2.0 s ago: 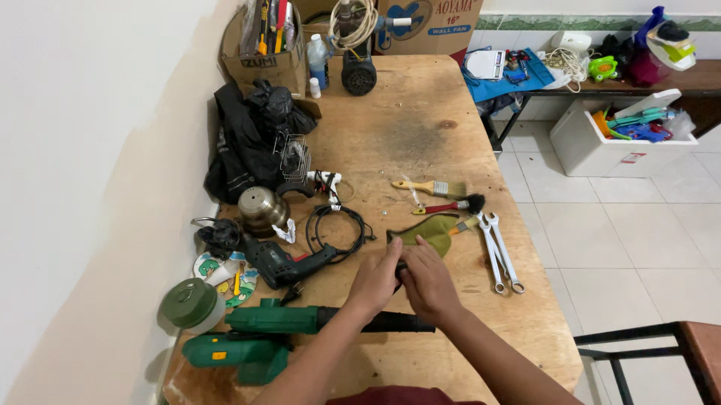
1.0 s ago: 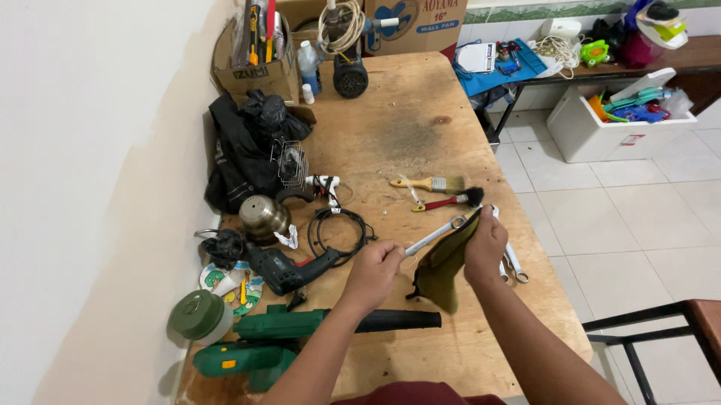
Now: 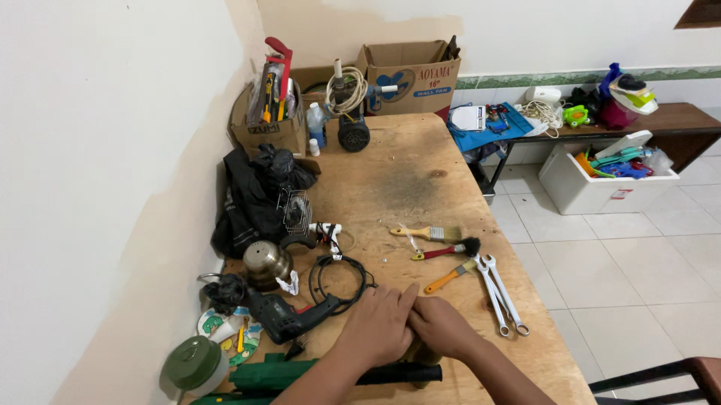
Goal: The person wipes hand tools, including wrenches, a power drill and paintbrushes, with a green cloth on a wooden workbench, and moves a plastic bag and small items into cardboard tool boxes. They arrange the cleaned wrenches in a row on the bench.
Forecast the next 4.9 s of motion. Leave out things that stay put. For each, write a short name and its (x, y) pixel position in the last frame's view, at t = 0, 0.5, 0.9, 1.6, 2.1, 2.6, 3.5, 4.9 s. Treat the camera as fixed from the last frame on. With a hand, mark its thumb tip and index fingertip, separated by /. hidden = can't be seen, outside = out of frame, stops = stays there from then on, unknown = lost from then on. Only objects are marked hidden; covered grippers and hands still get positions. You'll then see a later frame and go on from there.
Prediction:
olive green cloth with black backing: (421, 358) (450, 359) (411, 282) (408, 316) (416, 317) (397, 284) (384, 273) (390, 287)
small silver combination wrench: (421, 297) (405, 313) (404, 313) (401, 314) (400, 305) (365, 260) (327, 201) (328, 201)
left hand: (408, 327)/(412, 283) (380, 311)/(374, 309) (388, 314)/(386, 315) (397, 323)/(390, 321) (396, 313)/(388, 314) (349, 281)/(346, 284) (329, 214)/(326, 216) (385, 251)/(385, 254)
right hand: (404, 310)/(408, 313) (424, 317)/(437, 310) (399, 312)/(393, 295) (414, 296)/(408, 287) (404, 284)/(400, 282) (406, 232)/(406, 233) (392, 268)/(382, 236) (414, 284)/(413, 267)

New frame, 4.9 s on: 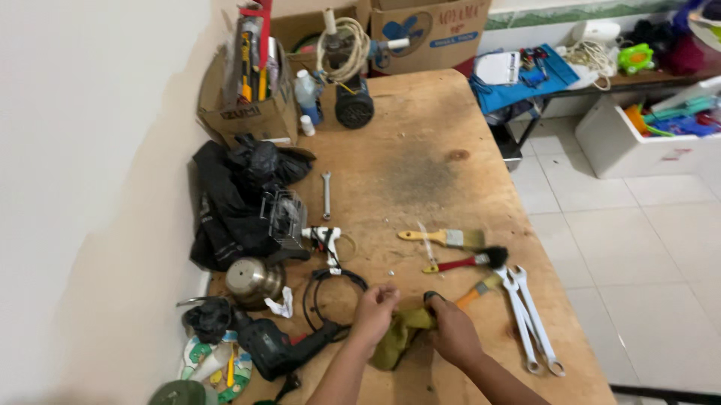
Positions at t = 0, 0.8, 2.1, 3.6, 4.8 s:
olive green cloth with black backing: (403, 334) outside (541, 380) (313, 389) (362, 320)
medium silver combination wrench: (519, 321) (519, 321) (421, 330) (373, 300) (340, 330)
left hand: (397, 294)/(396, 293) (541, 358)/(517, 354) (436, 384)/(442, 370) (310, 395)/(314, 371) (297, 373)/(295, 376)
right hand: (433, 331)/(432, 309) outside/(592, 392) (544, 355)/(538, 335) outside/(312, 370) (360, 331)/(356, 301)

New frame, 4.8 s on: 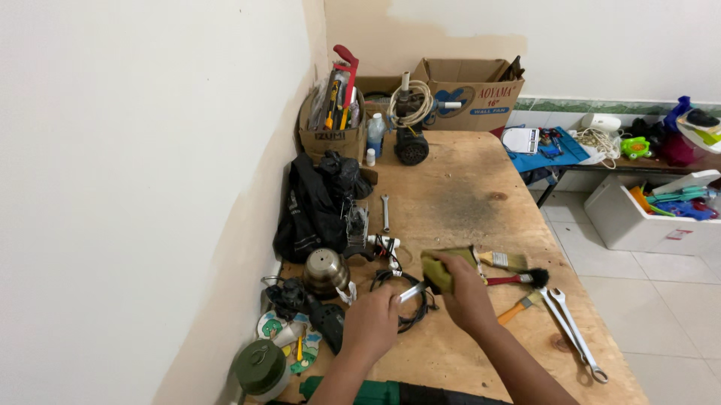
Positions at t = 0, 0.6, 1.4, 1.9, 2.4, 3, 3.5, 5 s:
olive green cloth with black backing: (444, 270) (431, 307) (439, 330) (454, 299) (459, 278) (427, 313) (434, 310) (436, 310)
medium silver combination wrench: (412, 291) (444, 262) (429, 274) (419, 282) (439, 302) (434, 279) (433, 289) hidden
left hand: (396, 300)/(391, 306) (408, 324)/(401, 323) (420, 317)/(409, 317) (403, 302)/(405, 312) (428, 323)/(424, 340) (416, 322)/(413, 330) (418, 321)/(413, 325) (426, 318)/(425, 305)
right hand: (442, 278)/(439, 256) (431, 285)/(428, 268) (432, 334)/(423, 294) (480, 281)/(472, 264) (467, 263)/(465, 257) (429, 298)/(440, 277) (427, 310)/(438, 291) (438, 315)/(434, 295)

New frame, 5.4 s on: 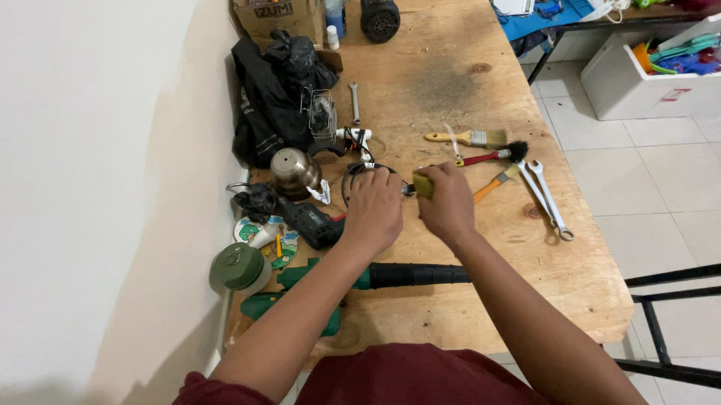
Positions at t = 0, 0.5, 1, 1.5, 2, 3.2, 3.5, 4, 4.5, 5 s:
olive green cloth with black backing: (422, 185) (384, 173) (287, 256) outside outside outside outside outside (568, 254) (570, 230)
medium silver combination wrench: (408, 189) (357, 181) (278, 328) outside outside outside outside outside (641, 300) (656, 207)
left hand: (398, 197)/(395, 193) (343, 195)/(341, 189) (276, 349)/(263, 346) outside outside outside outside outside (632, 344)/(625, 343) (653, 266)/(642, 290)
right hand: (422, 191)/(418, 174) (383, 186)/(376, 163) (307, 286)/(280, 283) outside outside outside outside outside (682, 246)/(652, 243) (637, 237)/(626, 225)

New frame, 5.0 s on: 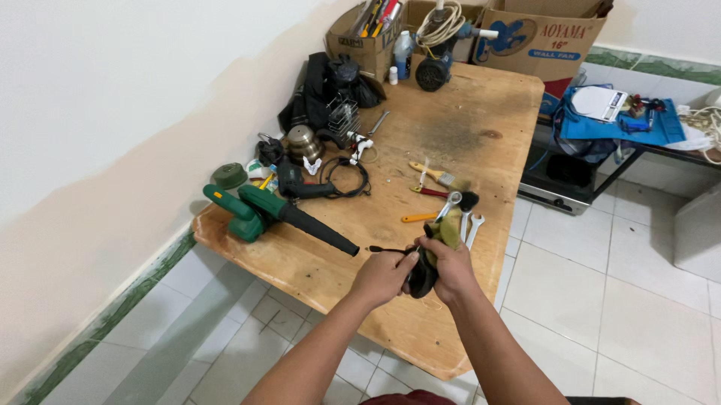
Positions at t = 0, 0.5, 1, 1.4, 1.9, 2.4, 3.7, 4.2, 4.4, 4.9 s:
olive green cloth with black backing: (435, 250) (422, 223) (389, 206) (417, 203) (393, 185) (384, 196) (384, 196) (384, 196) (390, 203) (404, 220)
medium silver combination wrench: (439, 217) (386, 195) (341, 176) (341, 145) (341, 131) (369, 135) (380, 129) stops
left hand: (417, 255)/(411, 277) (396, 206)/(395, 190) (345, 187)/(342, 170) (323, 152)/(320, 159) (331, 145)/(340, 147) (355, 142)/(364, 139) (354, 152)/(355, 134) (353, 153)/(355, 135) (355, 156)/(356, 136) (357, 164)/(358, 137)
right hand: (425, 237)/(428, 230) (388, 215)/(395, 204) (342, 192)/(357, 178) (374, 170)/(387, 175) (374, 173)/(391, 151) (365, 144)/(362, 150) (380, 135)/(382, 134) (374, 138)/(380, 131) (369, 154)/(377, 144) (386, 186)/(397, 181)

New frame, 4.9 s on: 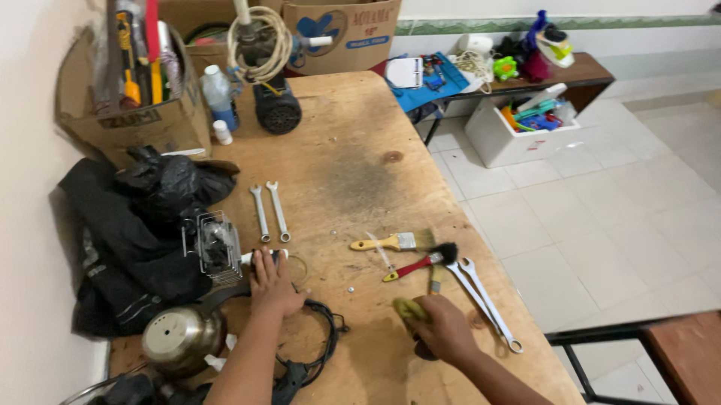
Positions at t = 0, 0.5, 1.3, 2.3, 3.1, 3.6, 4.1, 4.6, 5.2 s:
olive green cloth with black backing: (415, 321) (526, 337) (528, 370) (533, 351) (464, 331) (399, 359) (404, 366) (392, 365) (428, 326)
large silver combination wrench: (478, 300) (478, 300) (479, 298) (469, 290) (454, 355) (399, 351) (403, 352) (393, 343) (395, 363)
left hand: (308, 291)/(277, 250) (373, 297)/(359, 261) (542, 336)/(520, 335) (501, 334)/(499, 327) (472, 400)/(468, 394) outside outside outside outside
right hand: (411, 319)/(416, 301) (552, 319)/(556, 323) (544, 343)/(555, 331) (552, 335)/(557, 320) (507, 348)/(499, 327) (436, 392)/(423, 369) outside/(428, 389) outside/(418, 387) (460, 359)/(452, 339)

